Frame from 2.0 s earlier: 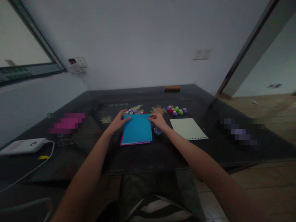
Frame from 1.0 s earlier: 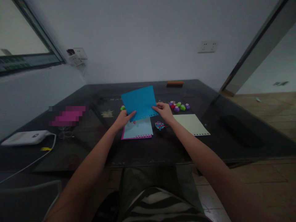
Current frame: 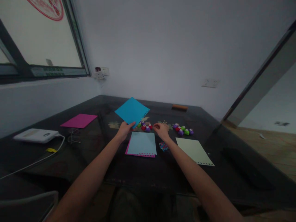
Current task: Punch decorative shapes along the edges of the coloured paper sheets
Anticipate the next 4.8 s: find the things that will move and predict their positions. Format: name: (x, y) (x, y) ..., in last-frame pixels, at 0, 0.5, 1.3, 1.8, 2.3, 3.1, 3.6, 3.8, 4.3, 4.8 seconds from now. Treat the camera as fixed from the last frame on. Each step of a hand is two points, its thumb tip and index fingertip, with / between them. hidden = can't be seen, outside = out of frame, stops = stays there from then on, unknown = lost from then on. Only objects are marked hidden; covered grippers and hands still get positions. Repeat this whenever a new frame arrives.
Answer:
bright blue paper sheet: (133, 112) (138, 116) (160, 120) (160, 119) (162, 119) (162, 121) stops
red craft punch: (150, 126) (150, 125) (173, 137) (173, 136) (172, 136) (171, 138) stops
left hand: (137, 123)/(135, 122) (141, 126)/(141, 127) (164, 135)/(162, 133) (161, 135)/(158, 137) (161, 135)/(158, 137) (163, 138)/(160, 139) stops
right hand: (153, 127)/(153, 127) (150, 128)/(150, 126) (167, 140)/(168, 136) (170, 137)/(168, 134) (170, 137)/(169, 135) (168, 140)/(168, 137) stops

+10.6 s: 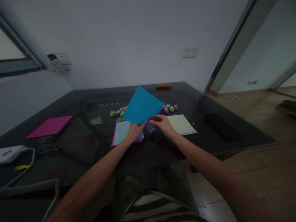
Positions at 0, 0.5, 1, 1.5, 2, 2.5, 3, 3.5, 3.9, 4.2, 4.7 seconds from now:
red craft punch: (152, 119) (151, 119) (152, 119) (152, 119) (152, 118) (153, 119) (155, 118) (154, 121) (156, 118) (156, 117) (162, 109)
right hand: (150, 122)/(150, 119) (149, 122)/(149, 119) (150, 122)/(150, 119) (150, 122)/(150, 120) (149, 122)/(149, 117) (153, 118)/(150, 118) (155, 113)/(151, 118) (152, 119)/(153, 124) (154, 116)/(153, 118) (153, 119)/(152, 116) (157, 114)/(157, 111)

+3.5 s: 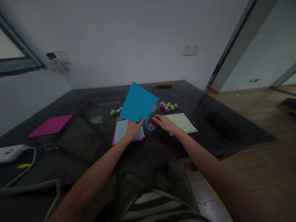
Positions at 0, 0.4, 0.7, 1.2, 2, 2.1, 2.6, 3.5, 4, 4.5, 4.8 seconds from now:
bright blue paper sheet: (139, 104) (138, 104) (138, 103) (139, 102) (143, 104) (144, 104) (145, 105) (157, 108) (167, 113) (182, 114) (182, 118)
red craft punch: (154, 120) (156, 117) (156, 115) (162, 108) (173, 102) stops
left hand: (144, 118)/(144, 117) (145, 118)/(144, 119) (143, 118)/(144, 121) (144, 118)/(141, 119) (146, 120)/(144, 120) (146, 119)/(144, 120) (146, 119)/(144, 120) (145, 118)/(145, 121) (151, 118)/(149, 111) (166, 118)/(167, 117) (164, 122)/(166, 119)
right hand: (152, 118)/(153, 123) (154, 115)/(154, 117) (153, 118)/(152, 115) (157, 113)/(157, 109) (171, 103)/(171, 102) (172, 104)/(171, 102) (174, 100)/(173, 99) (169, 114)/(170, 113) (174, 110)/(173, 108) (186, 108)/(185, 108) (185, 113)/(185, 113)

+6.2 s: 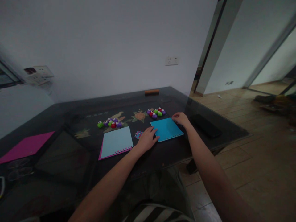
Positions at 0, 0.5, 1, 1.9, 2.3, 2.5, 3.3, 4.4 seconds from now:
left hand: (159, 137)/(158, 129) (162, 139)/(160, 130) (163, 142)/(163, 133) (160, 137)/(161, 128) (108, 126)/(110, 125) (105, 130)/(107, 129) (114, 140)/(113, 130) (111, 137)/(109, 128)
right hand: (172, 119)/(173, 117) (172, 120)/(172, 118) (172, 120)/(172, 118) (173, 116)/(173, 116) (151, 116)/(151, 115) (132, 122)/(132, 120) (123, 138)/(125, 127) (125, 130)/(128, 129)

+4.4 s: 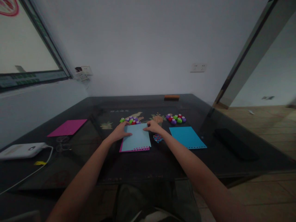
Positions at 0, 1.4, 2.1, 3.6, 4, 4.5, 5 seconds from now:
pale blue paper sheet: (136, 137) (161, 119) (162, 120) (164, 117) (165, 116) (169, 113) (171, 110)
green craft punch: (122, 121) (122, 121) (122, 121) (119, 118) (130, 114) (148, 121) (152, 125)
left hand: (132, 134)/(130, 125) (151, 123)/(147, 129) (141, 118)/(144, 122) (122, 118)/(120, 117) (133, 117)/(132, 112) (145, 120)/(147, 118) (152, 127)/(152, 125)
right hand: (144, 130)/(147, 130) (166, 125)/(165, 124) (165, 128)/(164, 124) (166, 125)/(166, 122) (167, 124)/(167, 121) (169, 121)/(170, 118) (171, 119)/(171, 116)

